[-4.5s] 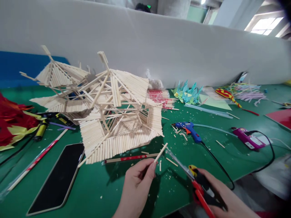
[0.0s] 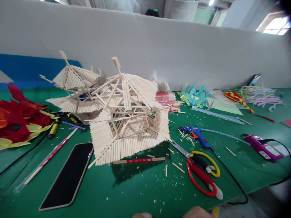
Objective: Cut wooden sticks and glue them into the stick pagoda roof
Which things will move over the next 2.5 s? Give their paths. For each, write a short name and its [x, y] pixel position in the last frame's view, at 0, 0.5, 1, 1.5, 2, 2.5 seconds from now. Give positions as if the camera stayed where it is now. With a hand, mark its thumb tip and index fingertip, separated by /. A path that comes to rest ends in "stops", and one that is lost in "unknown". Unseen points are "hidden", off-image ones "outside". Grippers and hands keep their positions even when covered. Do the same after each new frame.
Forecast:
long wooden stick: [129, 186] [120, 185] [120, 191] stops
short wooden stick piece: hidden hidden hidden hidden [164, 164] [176, 168]

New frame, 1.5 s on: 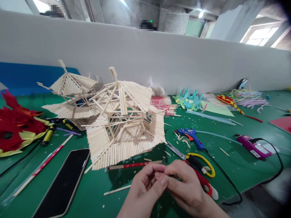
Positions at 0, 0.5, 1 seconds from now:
short wooden stick piece: hidden [159, 165] [170, 169]
left hand: [167, 176]/[166, 172] [157, 168]/[163, 175] [152, 168]/[157, 174]
right hand: [161, 180]/[163, 187] [166, 166]/[158, 175] [169, 159]/[155, 170]

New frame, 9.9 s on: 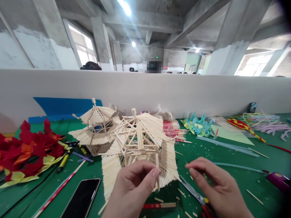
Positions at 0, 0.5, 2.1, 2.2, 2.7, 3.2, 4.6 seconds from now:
short wooden stick piece: [157, 167] [151, 161] [147, 157] [148, 151] [148, 145] [144, 142] [141, 137]
left hand: [160, 170]/[160, 178] [152, 157]/[152, 157] [140, 156]/[146, 164] [144, 155]/[147, 170] [141, 146]/[142, 154] [138, 151]/[139, 143] [140, 148]/[144, 145]
right hand: [192, 171]/[189, 170] [151, 168]/[152, 175] [161, 157]/[158, 155] [155, 154]/[153, 151] [149, 136]/[150, 142] [147, 133]/[148, 138] [147, 134]/[147, 138]

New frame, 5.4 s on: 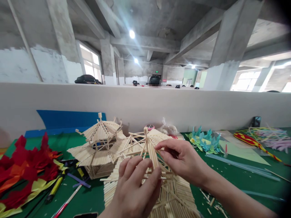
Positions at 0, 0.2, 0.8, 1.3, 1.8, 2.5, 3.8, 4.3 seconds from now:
left hand: [157, 176]/[161, 173] [157, 176]/[161, 172] [157, 175]/[161, 171] [156, 176]/[161, 171] [155, 177]/[161, 168] [155, 174]/[164, 168] [154, 173]/[162, 163] [152, 174]/[159, 162]
right hand: [164, 154]/[155, 153] [163, 155]/[155, 153] [162, 159]/[154, 153] [176, 154]/[175, 151] [178, 195]/[167, 193] [175, 196]/[159, 178] [170, 197]/[159, 177] [176, 187]/[173, 173]

